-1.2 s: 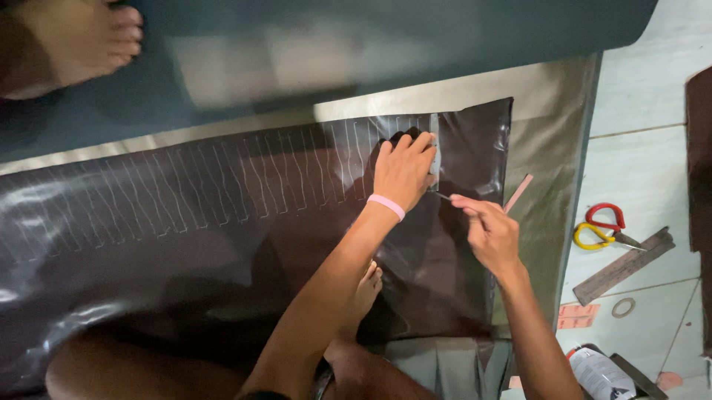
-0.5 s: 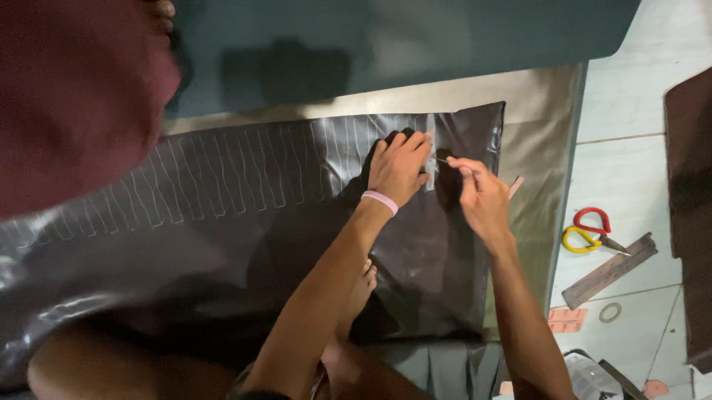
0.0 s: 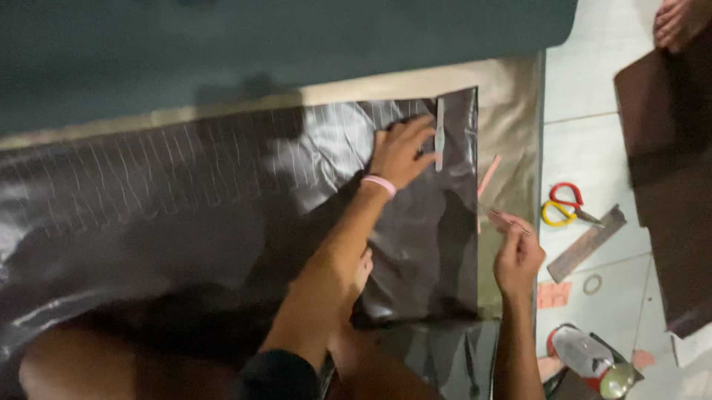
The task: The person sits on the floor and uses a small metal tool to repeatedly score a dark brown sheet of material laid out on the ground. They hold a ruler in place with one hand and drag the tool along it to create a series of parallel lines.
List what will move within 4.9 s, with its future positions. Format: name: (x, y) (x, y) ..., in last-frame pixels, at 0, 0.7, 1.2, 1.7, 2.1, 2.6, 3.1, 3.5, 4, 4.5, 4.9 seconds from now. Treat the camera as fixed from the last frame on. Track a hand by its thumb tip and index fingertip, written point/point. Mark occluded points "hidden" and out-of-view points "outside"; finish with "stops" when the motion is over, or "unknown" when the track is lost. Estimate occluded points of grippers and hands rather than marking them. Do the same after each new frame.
narrow gray template ruler: (439, 136) (439, 136) (433, 134) (430, 136) (427, 126) (418, 128) (409, 139) (409, 138) (416, 124) (422, 130) (423, 129)
thin metal scoring tool: (501, 217) hidden hidden hidden hidden hidden hidden hidden hidden (428, 184) (433, 151)
left hand: (435, 160)/(434, 136) (278, 183)/(275, 177) (371, 172)/(369, 161) (407, 176)/(409, 130) (407, 174)/(409, 129) (406, 172)/(405, 126) (412, 181)/(431, 146) (407, 172)/(415, 140) (417, 158)/(419, 131) (411, 168)/(413, 123) (409, 169)/(411, 121)
right hand: (516, 225)/(505, 217) (497, 218)/(502, 208) (424, 161)/(434, 125) (417, 175)/(423, 138) (413, 172)/(419, 135) (411, 171)/(417, 135) (428, 165)/(416, 158) (422, 178)/(413, 174) (453, 117)/(442, 107) (441, 197)/(431, 190) (447, 163)/(437, 156)

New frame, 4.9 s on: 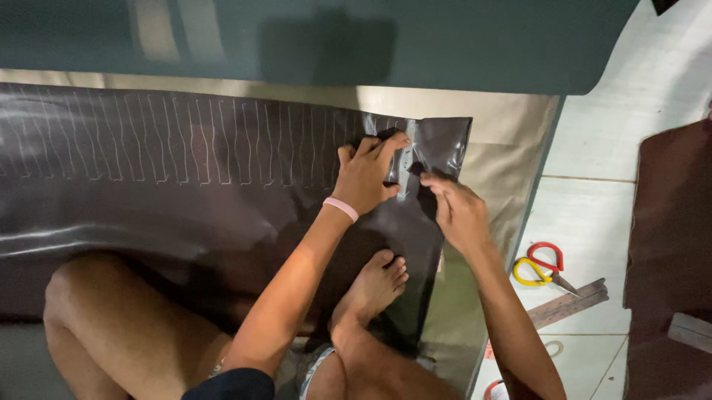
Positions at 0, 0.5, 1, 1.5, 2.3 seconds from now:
thin metal scoring tool: (425, 177) (425, 166) (460, 176) (462, 176) (428, 169)
left hand: (399, 191)/(405, 143) (397, 191)/(405, 142) (403, 191)/(407, 141) (403, 192)/(408, 141) (430, 189)/(436, 165)
right hand: (438, 190)/(428, 181) (436, 175)/(427, 167) (475, 179)/(462, 174) (475, 178)/(464, 173) (438, 176)/(423, 173)

